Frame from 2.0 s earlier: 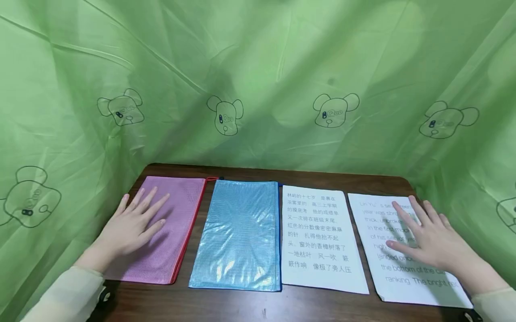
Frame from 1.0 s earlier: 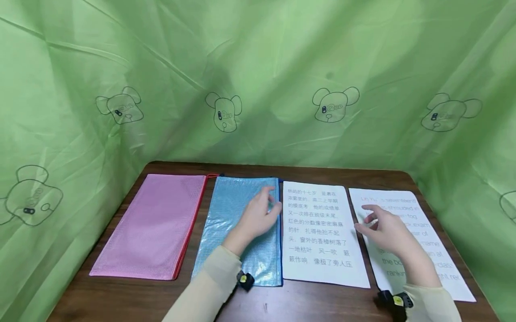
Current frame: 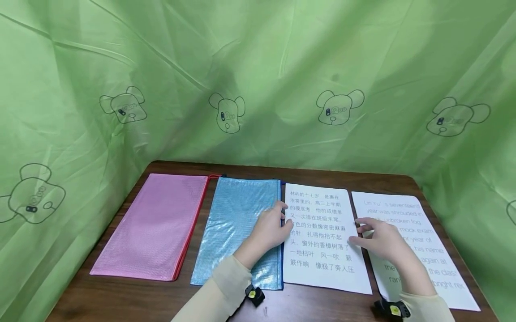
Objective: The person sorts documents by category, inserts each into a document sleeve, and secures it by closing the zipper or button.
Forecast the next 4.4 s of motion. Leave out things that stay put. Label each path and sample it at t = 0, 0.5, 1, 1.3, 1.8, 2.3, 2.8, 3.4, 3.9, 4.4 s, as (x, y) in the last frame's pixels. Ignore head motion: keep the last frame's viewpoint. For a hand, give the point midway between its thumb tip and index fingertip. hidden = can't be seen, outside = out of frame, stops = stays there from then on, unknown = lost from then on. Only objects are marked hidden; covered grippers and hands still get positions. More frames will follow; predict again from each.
blue zipper document sleeve: (244, 229) (244, 229) (244, 229) (244, 229) (244, 229) (244, 229) (244, 229) (239, 222) (243, 216) (249, 209)
white document with Chinese text: (323, 234) (323, 232) (325, 219) (323, 216) (323, 214) (333, 213) (333, 222) (332, 224) stops
left hand: (288, 214) (291, 216) (291, 206) (289, 204) (287, 202) (281, 210) (279, 218) (273, 214) (270, 202) (277, 197)
right hand: (354, 231) (349, 233) (346, 221) (348, 216) (350, 213) (360, 213) (359, 220) stops

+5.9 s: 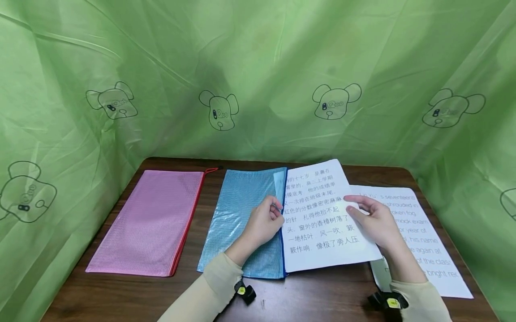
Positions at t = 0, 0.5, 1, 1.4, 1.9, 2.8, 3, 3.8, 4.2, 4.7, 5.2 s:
white document with Chinese text: (322, 216) (318, 213) (303, 213) (295, 214) (291, 211) (269, 213) (265, 215) (262, 216) (259, 217) stops
right hand: (347, 202) (343, 203) (330, 206) (319, 210) (317, 209) (294, 214) (291, 215) (291, 210) (288, 211) (285, 213) (284, 212)

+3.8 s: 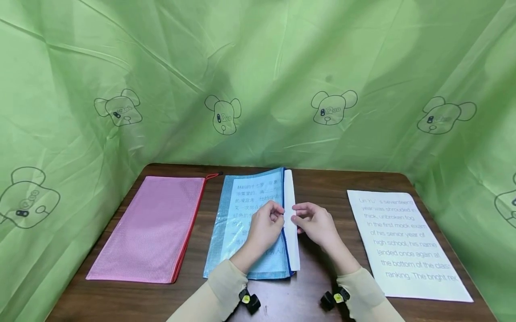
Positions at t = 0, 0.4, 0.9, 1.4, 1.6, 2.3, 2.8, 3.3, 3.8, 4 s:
blue zipper document sleeve: (251, 223) (252, 224) (253, 223) (254, 223) (251, 223) (243, 225) (243, 225) (243, 225) (242, 229) (242, 230)
white document with Chinese text: (263, 221) (260, 222) (257, 223) (256, 223) (253, 223) (245, 225) (245, 225) (245, 225) (244, 229) (244, 230)
left hand: (281, 217) (282, 217) (284, 215) (282, 214) (281, 215) (266, 197) (261, 175) (267, 177) (270, 181) (271, 182)
right hand: (292, 214) (289, 216) (286, 217) (285, 217) (289, 214) (299, 202) (290, 178) (281, 175) (279, 178) (279, 180)

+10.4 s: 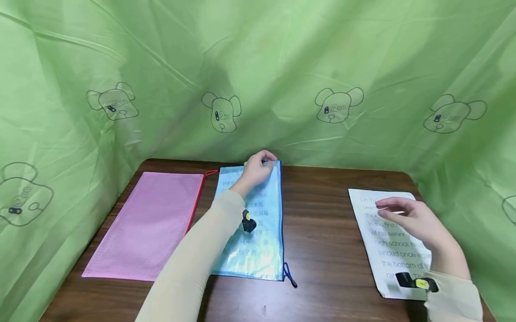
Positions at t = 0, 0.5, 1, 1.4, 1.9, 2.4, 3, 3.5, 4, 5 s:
white document with English text: (402, 241) (402, 241) (402, 241) (398, 240) (385, 238) (372, 226) (335, 205) (307, 195) (284, 194) (267, 202)
left hand: (273, 161) (285, 169) (345, 215) (362, 227) (349, 224) (338, 210) (301, 192) (271, 187) (246, 189) (214, 201)
right hand: (381, 210) (422, 219) (430, 225) (429, 229) (413, 232) (401, 220) (367, 202) (337, 192) (313, 189) (296, 196)

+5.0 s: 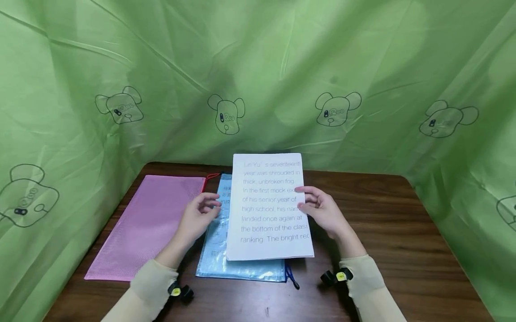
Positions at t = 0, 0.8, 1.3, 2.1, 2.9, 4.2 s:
pink zipper document sleeve: (151, 224) (151, 224) (152, 224) (157, 221) (191, 216) (197, 217)
white document with English text: (269, 205) (270, 207) (269, 207) (270, 212) (274, 220) (273, 228)
left hand: (217, 204) (186, 227) (180, 224) (182, 209) (212, 202) (224, 209)

